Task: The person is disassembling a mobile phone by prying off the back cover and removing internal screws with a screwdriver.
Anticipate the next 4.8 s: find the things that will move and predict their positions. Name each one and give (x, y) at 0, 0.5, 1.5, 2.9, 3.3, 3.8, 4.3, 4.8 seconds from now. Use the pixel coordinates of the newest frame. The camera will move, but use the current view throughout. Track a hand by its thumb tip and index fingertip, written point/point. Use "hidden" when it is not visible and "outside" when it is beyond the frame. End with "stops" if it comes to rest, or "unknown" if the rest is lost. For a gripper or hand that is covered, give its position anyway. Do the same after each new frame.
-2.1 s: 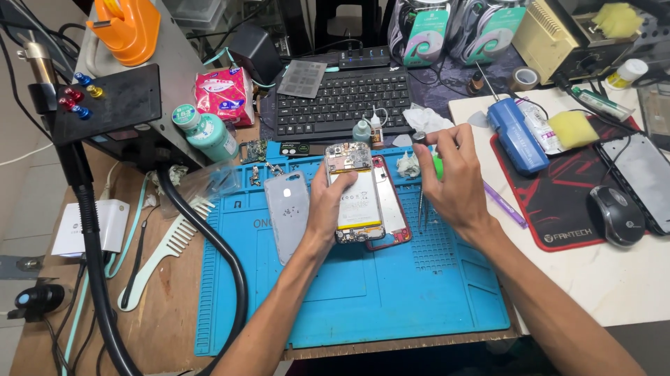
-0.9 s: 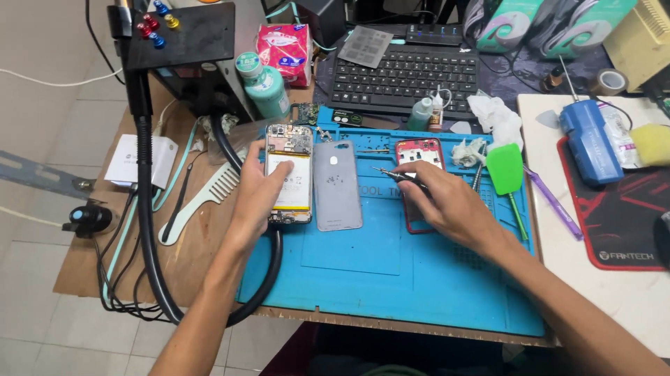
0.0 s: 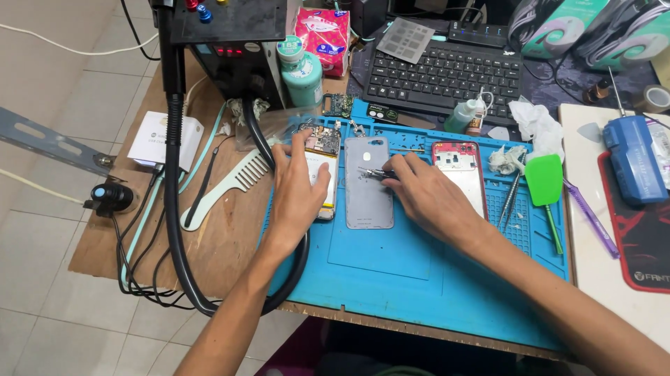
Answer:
black precision screwdriver: (389, 175) (393, 171) (482, 168) (506, 169) (511, 159) (516, 161) (504, 174) (509, 172)
red phone frame: (461, 182) (461, 182) (458, 191) (449, 186) (458, 178) (467, 182) (476, 185) (473, 181)
left hand: (323, 167)/(309, 131) (330, 171)/(318, 132) (390, 193)/(344, 171) (439, 182)/(440, 163) (444, 178)/(434, 172) (468, 156)/(450, 162) (510, 168)/(504, 153) (455, 134)/(449, 134)
right hand: (388, 183)/(390, 173) (391, 180)/(389, 169) (466, 170)/(480, 186) (473, 184)/(493, 181) (480, 178)/(498, 173) (490, 165)/(505, 173) (498, 176)/(495, 183) (484, 179)/(500, 185)

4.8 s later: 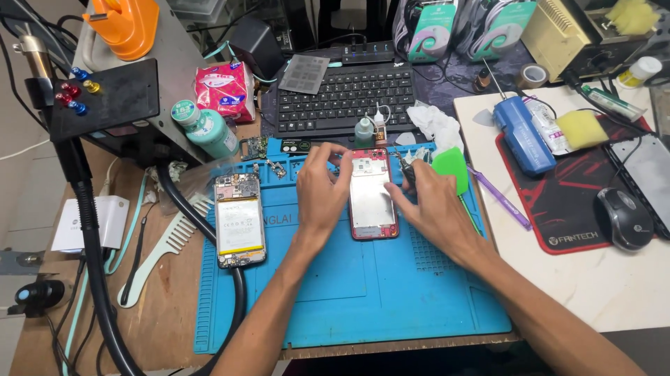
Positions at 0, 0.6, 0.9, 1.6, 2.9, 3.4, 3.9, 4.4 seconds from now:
black precision screwdriver: (408, 175) (396, 175) (394, 153) (393, 166) (381, 166) (369, 165) (343, 160) (374, 171)
red phone frame: (372, 194) (360, 203) (357, 187) (352, 175) stops
left hand: (348, 154)/(347, 154) (345, 160)/(335, 144) (328, 161)/(328, 154) (314, 167)/(309, 153) (382, 180)/(389, 148) (369, 173)/(379, 144) (348, 169)/(353, 147) (380, 177)/(386, 158)
right hand: (389, 187)/(405, 189) (383, 196)/(390, 188) (375, 170)/(387, 163) (380, 203)/(390, 170) (397, 170)/(402, 140) (409, 149)/(406, 144) (397, 175)/(389, 169) (405, 159)/(402, 153)

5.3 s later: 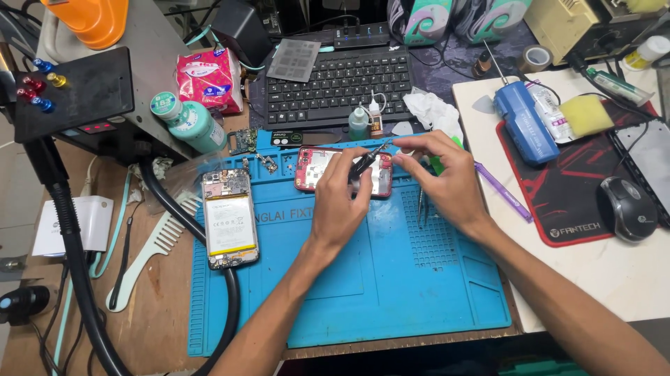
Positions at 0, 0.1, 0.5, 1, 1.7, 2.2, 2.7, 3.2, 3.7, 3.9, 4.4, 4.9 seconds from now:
black precision screwdriver: (362, 165) (369, 167) (367, 166) (347, 157) (345, 156) (346, 158) (354, 160) (370, 167) (370, 166) (368, 165) (362, 161) (357, 161)
left hand: (368, 171)/(373, 150) (373, 173)/(377, 152) (369, 173)/(373, 153) (350, 161)/(352, 142) (350, 160)/(352, 142) (351, 164)/(353, 146) (356, 165)/(359, 147) (375, 174)/(379, 154) (371, 173)/(376, 153) (370, 172)/(375, 152) (363, 168)/(366, 149) (360, 166)/(363, 147)
right hand: (395, 158)/(393, 142) (398, 156)/(393, 147) (393, 157)/(391, 154) (387, 174)/(387, 171) (391, 171)/(386, 165) (400, 137)/(392, 115) (396, 143)/(389, 127) (391, 151)/(387, 137) (393, 149)/(390, 145) (393, 148)/(391, 146) (397, 148)/(396, 147) (392, 172)/(385, 166)

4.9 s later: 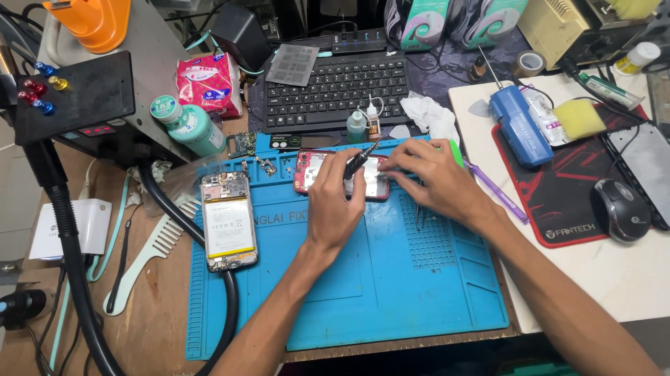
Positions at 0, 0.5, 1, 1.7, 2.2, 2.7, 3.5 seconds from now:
black precision screwdriver: (355, 164) (367, 168) (370, 171) (370, 171) (360, 166) (355, 162) (371, 172)
left hand: (358, 169)/(361, 150) (369, 176)/(373, 156) (372, 177)/(377, 157) (371, 178)/(375, 159) (362, 172)/(366, 152) (357, 168)/(360, 150) (381, 178)/(383, 160)
right hand: (390, 175)/(383, 170) (392, 155)/(388, 151) (393, 153)/(391, 152) (396, 157)/(396, 159) (397, 161)/(397, 160) (389, 171)/(384, 169) (394, 153)/(385, 151)

